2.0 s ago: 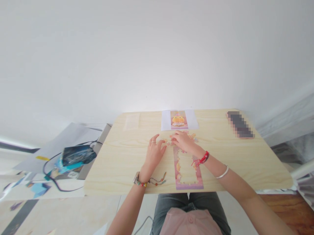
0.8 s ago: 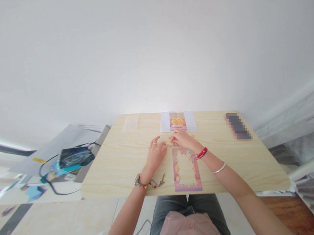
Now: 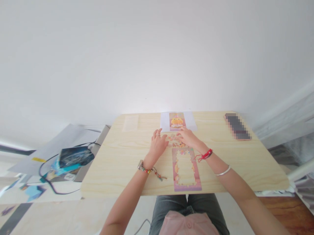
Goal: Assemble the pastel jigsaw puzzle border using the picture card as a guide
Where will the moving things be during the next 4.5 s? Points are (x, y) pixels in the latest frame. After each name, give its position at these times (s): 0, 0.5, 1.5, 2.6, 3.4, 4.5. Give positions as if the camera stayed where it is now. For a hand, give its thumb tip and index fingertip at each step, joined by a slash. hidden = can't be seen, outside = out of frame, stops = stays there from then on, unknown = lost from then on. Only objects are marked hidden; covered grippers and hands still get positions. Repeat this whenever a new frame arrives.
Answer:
pastel lilac puzzle piece: hidden (174, 135) (179, 148) stops
left hand: (166, 142)/(167, 138) (168, 141)/(168, 138) (172, 157)/(174, 153) (173, 157)/(175, 153) (172, 158)/(178, 153) (169, 152)/(174, 147)
right hand: (178, 137)/(177, 137) (174, 137)/(175, 137) (181, 153)/(182, 152) (182, 154)/(182, 157) (181, 153)/(180, 153) (198, 143)/(196, 142)

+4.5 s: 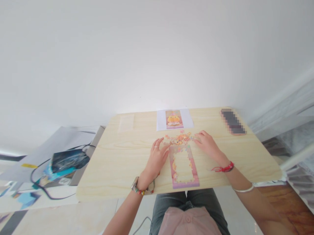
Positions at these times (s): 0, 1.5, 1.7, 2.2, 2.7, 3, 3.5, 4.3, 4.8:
left hand: (167, 151)/(171, 146) (177, 158)/(183, 152) stops
right hand: (195, 140)/(193, 139) (186, 152)/(186, 149) (185, 150)/(185, 149) (186, 151)/(183, 148) (188, 153)/(185, 155) (188, 154)/(186, 154) (188, 153)/(185, 154) (188, 156)/(184, 154) (190, 154)/(185, 153)

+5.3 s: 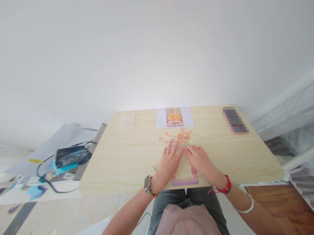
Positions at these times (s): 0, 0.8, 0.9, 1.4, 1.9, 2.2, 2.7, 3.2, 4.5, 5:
left hand: (178, 156)/(183, 151) (176, 153)/(181, 149) (175, 153)/(180, 147) (167, 154)/(171, 147) (162, 147)/(164, 141) (155, 147)/(158, 143) (158, 148)/(160, 143) (158, 150)/(160, 146) stops
right hand: (190, 155)/(186, 154) (185, 150)/(184, 151) (188, 150)/(184, 149) (193, 152)/(188, 146) (197, 139)/(193, 135) (192, 133)/(189, 134) (192, 134)/(192, 136) (194, 136)/(193, 138) (189, 132)/(188, 134) (181, 130)/(181, 128)

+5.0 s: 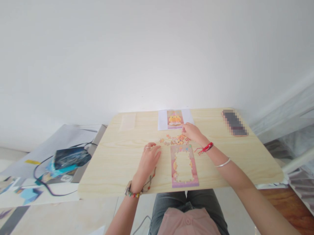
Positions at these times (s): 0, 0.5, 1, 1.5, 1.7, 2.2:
pink puzzle piece: (184, 131) (183, 151) stops
left hand: (158, 151)/(161, 147) (165, 154)/(167, 150) (171, 157)/(175, 150) (177, 161)/(182, 154) (177, 161)/(182, 154) (174, 158)/(178, 150)
right hand: (182, 132)/(182, 130) (183, 152)/(183, 152) (182, 154)/(182, 154) (183, 153)/(183, 156) (183, 154)/(184, 157) (188, 150)/(185, 152)

